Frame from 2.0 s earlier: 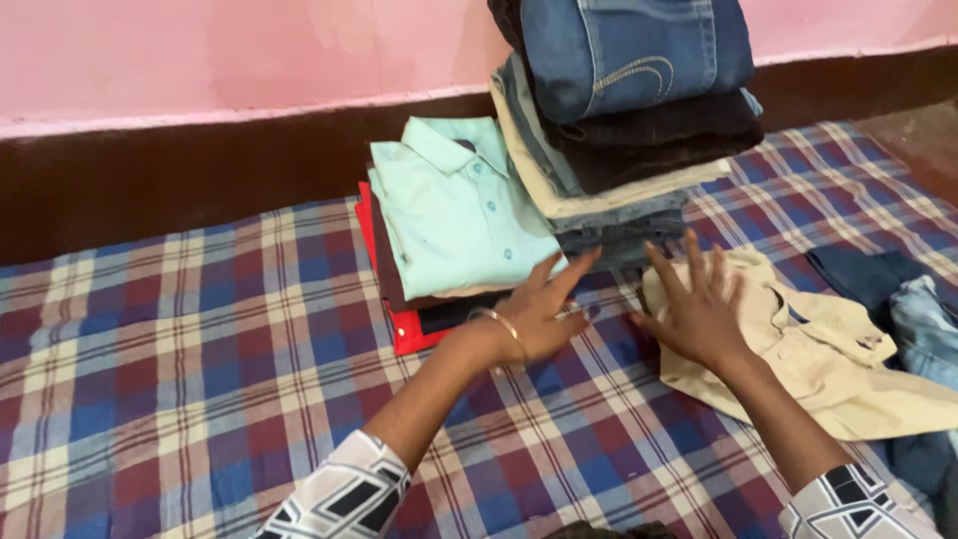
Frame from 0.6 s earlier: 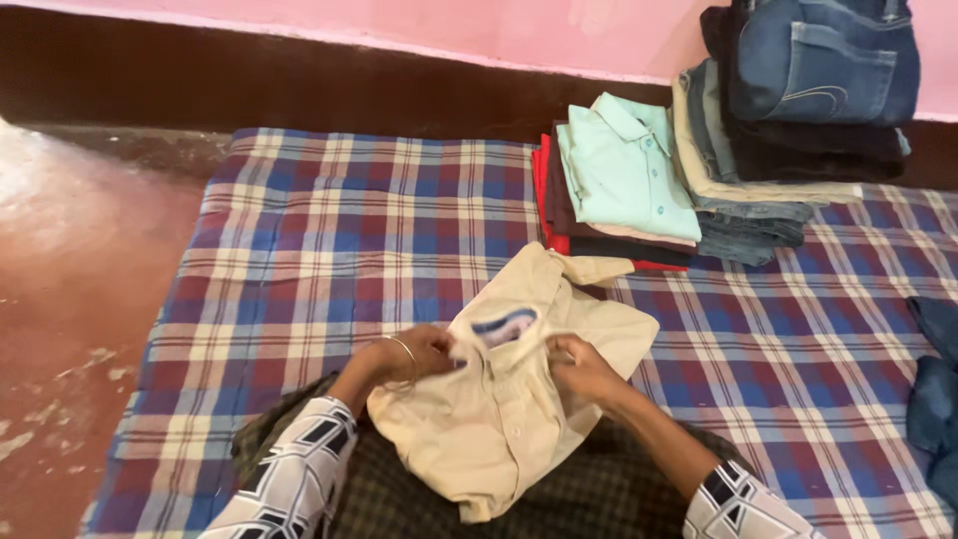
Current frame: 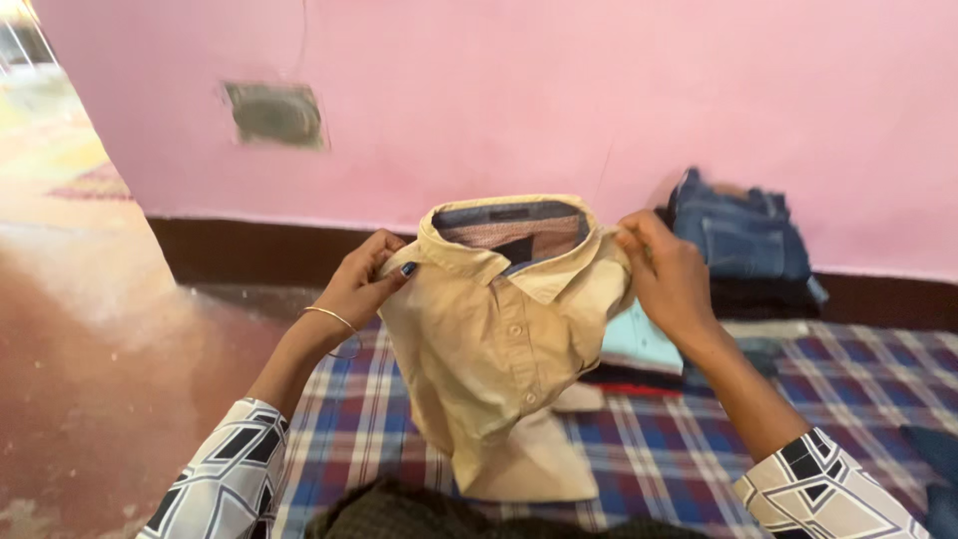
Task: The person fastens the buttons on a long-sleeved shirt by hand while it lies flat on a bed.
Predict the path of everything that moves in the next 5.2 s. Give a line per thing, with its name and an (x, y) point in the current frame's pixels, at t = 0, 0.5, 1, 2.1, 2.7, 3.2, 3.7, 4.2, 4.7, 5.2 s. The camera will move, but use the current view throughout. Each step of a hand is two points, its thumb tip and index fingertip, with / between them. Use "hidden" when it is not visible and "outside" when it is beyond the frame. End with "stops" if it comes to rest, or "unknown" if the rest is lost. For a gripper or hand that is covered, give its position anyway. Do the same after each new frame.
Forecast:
beige long-sleeved button-up shirt: (506, 352) (532, 386) (504, 367) (404, 386) (393, 394) (384, 377) (399, 395) (434, 409) (429, 399) (425, 402)
left hand: (411, 269)/(406, 263) (361, 124)/(343, 51) (353, 207)/(345, 226) (331, 304)/(310, 268) (244, 449)/(200, 461) (322, 362)/(317, 339) (250, 357)/(202, 330) (411, 473)/(405, 437) (333, 426)/(322, 415) (324, 462)/(295, 475)
right hand: (617, 236)/(622, 233) (690, 129)/(677, 142) (627, 203)/(628, 205) (500, 288)/(501, 270) (333, 382)/(334, 374) (339, 354)/(335, 366) (454, 397)/(462, 390) (601, 421)/(610, 419) (551, 424)/(567, 432) (527, 454)/(549, 439)

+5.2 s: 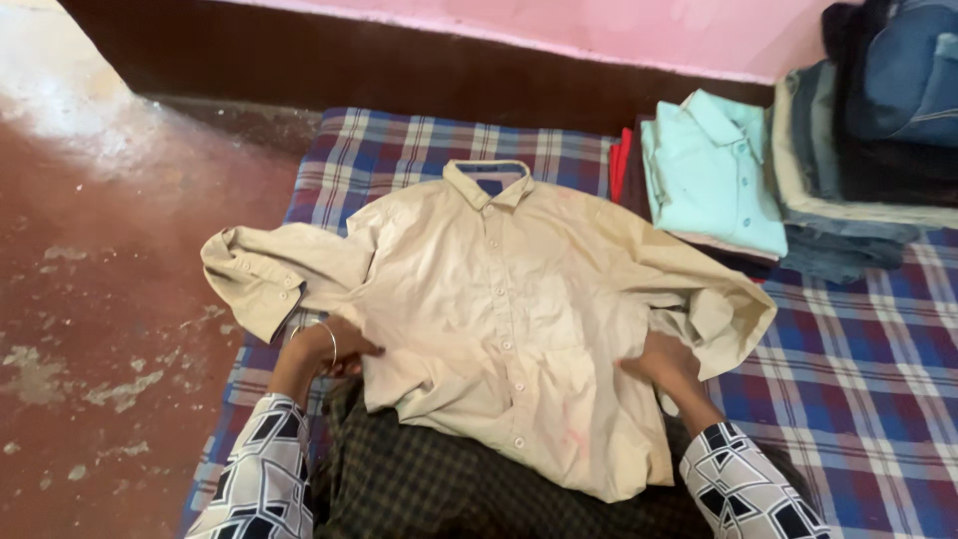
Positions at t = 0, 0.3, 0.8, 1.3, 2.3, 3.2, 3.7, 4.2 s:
beige long-sleeved button-up shirt: (504, 322) (502, 323) (470, 249) (481, 240) (491, 347) (496, 336) (494, 317) (494, 308)
left hand: (380, 356)/(349, 371) (379, 325)/(358, 334) (403, 267)/(361, 236) (403, 294)/(392, 237) (464, 384)/(458, 345) (471, 361)/(457, 353) (488, 245)/(482, 235) (487, 244)/(483, 236)
right hand: (617, 365)/(645, 349) (625, 350)/(633, 352) (598, 262)/(612, 242) (588, 288)/(602, 249) (583, 347)/(587, 315) (612, 346)/(611, 339) (496, 249)/(497, 238) (493, 241)/(499, 235)

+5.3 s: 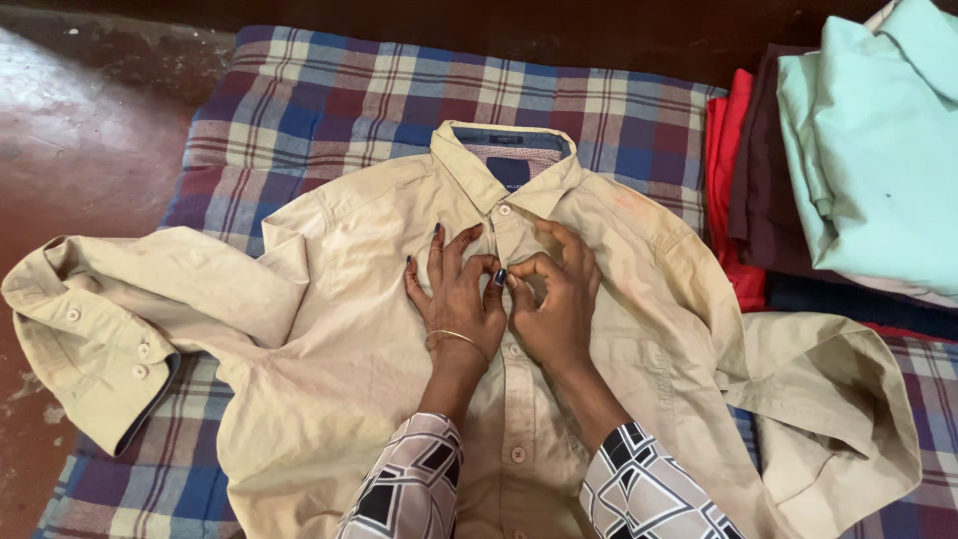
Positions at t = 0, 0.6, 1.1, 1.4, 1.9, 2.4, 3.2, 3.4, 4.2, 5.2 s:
left hand: (497, 282)/(497, 270) (501, 283)/(496, 265) (497, 393)/(483, 332) (506, 374)/(482, 346) (527, 367)/(487, 334) (521, 361)/(495, 338) (526, 347)/(498, 334) (530, 354)/(501, 329) (517, 369)/(503, 326) (519, 355)/(499, 324)
right hand: (511, 281)/(516, 278) (522, 293)/(516, 276) (526, 354)/(520, 344) (512, 367)/(518, 353) (510, 370)/(526, 354) (520, 369)/(534, 358) (518, 361)/(530, 357) (528, 358)/(528, 352) (514, 357)/(526, 351) (519, 355)/(534, 317)

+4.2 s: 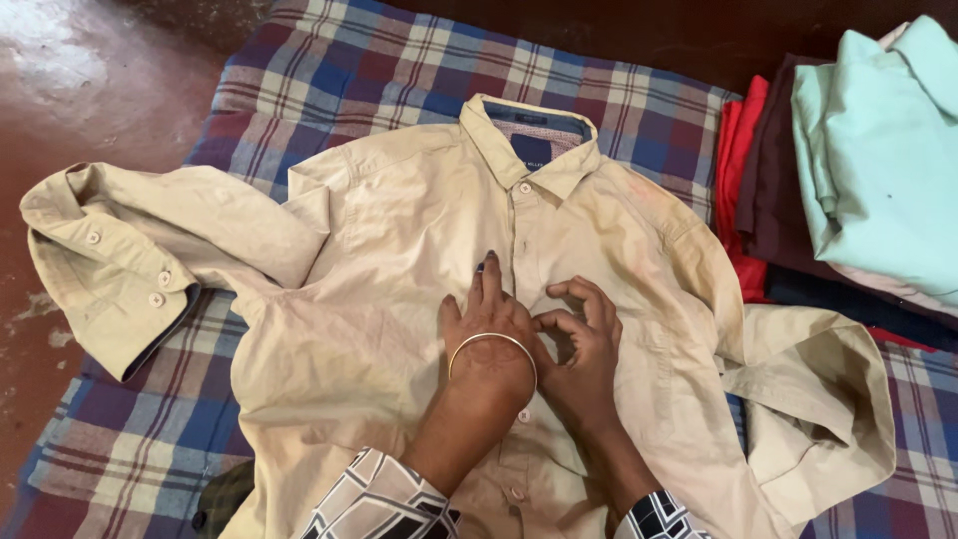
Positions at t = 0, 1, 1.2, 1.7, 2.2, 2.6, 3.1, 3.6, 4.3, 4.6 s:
beige long-sleeved button-up shirt: (522, 374) (520, 372) (520, 371) (523, 370) (522, 368) (524, 370) (523, 368) (523, 362) (523, 361) (530, 337)
left hand: (520, 349)/(510, 306) (525, 335)/(507, 303) (520, 332)/(507, 300) (514, 340)/(505, 304) (524, 329)/(515, 307) (519, 326)/(521, 300) (524, 323)/(527, 314) (520, 339)/(529, 297) (522, 404)/(489, 367) (521, 375)/(506, 346)
right hand: (520, 336)/(532, 331) (526, 333)/(545, 297) (524, 333)/(547, 291) (523, 340)/(531, 331) (530, 333)/(538, 327) (526, 330)/(536, 323) (541, 318)/(569, 291) (543, 321)/(555, 296) (545, 289)/(557, 285) (546, 260)/(558, 249)

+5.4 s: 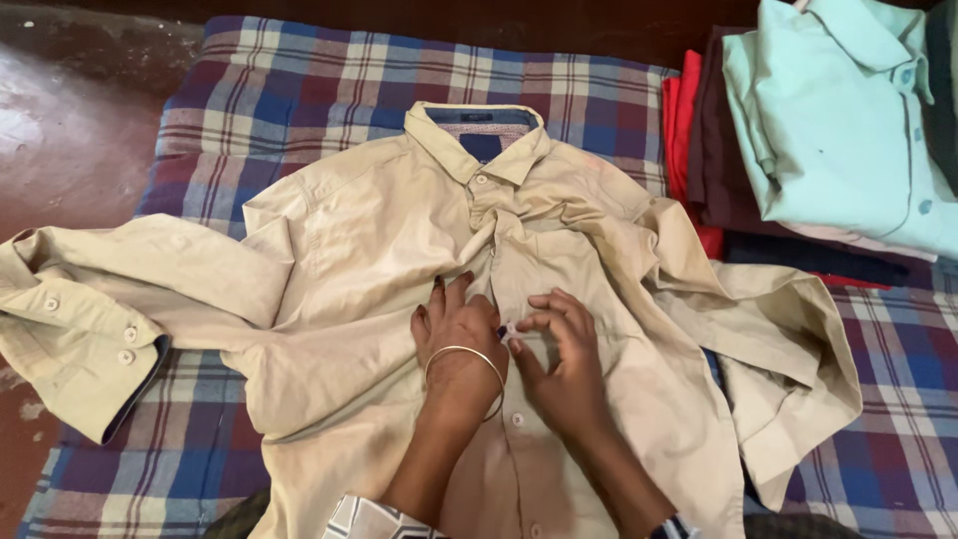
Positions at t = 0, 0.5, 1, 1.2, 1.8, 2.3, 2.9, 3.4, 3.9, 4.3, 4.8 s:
beige long-sleeved button-up shirt: (507, 335) (511, 339) (511, 335) (510, 336) (508, 337) (511, 335) (511, 332) (512, 338) (513, 351) (516, 357) (509, 370)
left hand: (497, 337)/(491, 321) (506, 344)/(488, 313) (508, 342)/(491, 310) (507, 341)/(489, 313) (508, 329)/(491, 319) (510, 334)/(493, 320) (506, 338)/(494, 302) (513, 347)/(494, 312) (521, 352)/(496, 318) (523, 363)/(503, 318) (525, 408)/(506, 363)
right hand: (516, 335)/(523, 322) (511, 349)/(521, 334) (508, 345)/(522, 340) (508, 343)/(521, 335) (501, 333)/(519, 329) (514, 337)/(517, 326) (516, 334)/(518, 321) (522, 334)/(516, 324) (526, 327)/(508, 296) (509, 336)/(508, 292) (550, 432)/(564, 356)

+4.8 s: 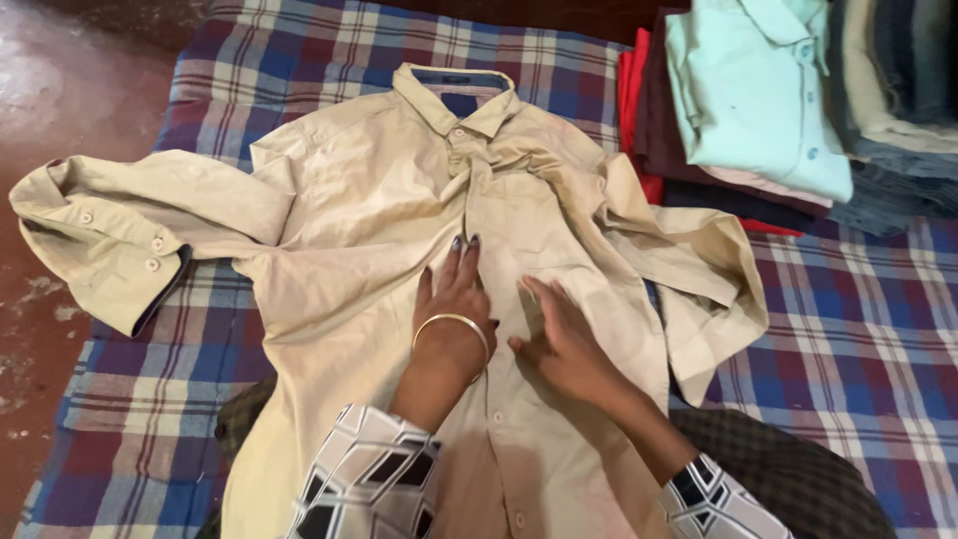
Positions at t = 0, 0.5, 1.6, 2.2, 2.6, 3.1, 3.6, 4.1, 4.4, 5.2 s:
beige long-sleeved button-up shirt: (479, 292) (486, 300) (486, 313) (490, 312) (489, 307) (464, 294) (448, 278) (458, 262) stops
left hand: (491, 324)/(477, 288) (494, 351)/(486, 345) (496, 360)/(488, 347) (503, 360)/(486, 344) (492, 347)/(482, 334) (471, 327)/(463, 295) (419, 238)/(423, 212) (439, 271)/(425, 250) (458, 271)/(429, 244) (450, 269)/(432, 244)
right hand: (512, 342)/(527, 280) (507, 355)/(507, 337) (509, 363)/(517, 353) (512, 358)/(514, 349) (504, 362)/(498, 345) (560, 333)/(558, 303) (652, 250)/(665, 246) (534, 295)/(568, 222) (509, 282)/(527, 225) (460, 278)/(472, 267)

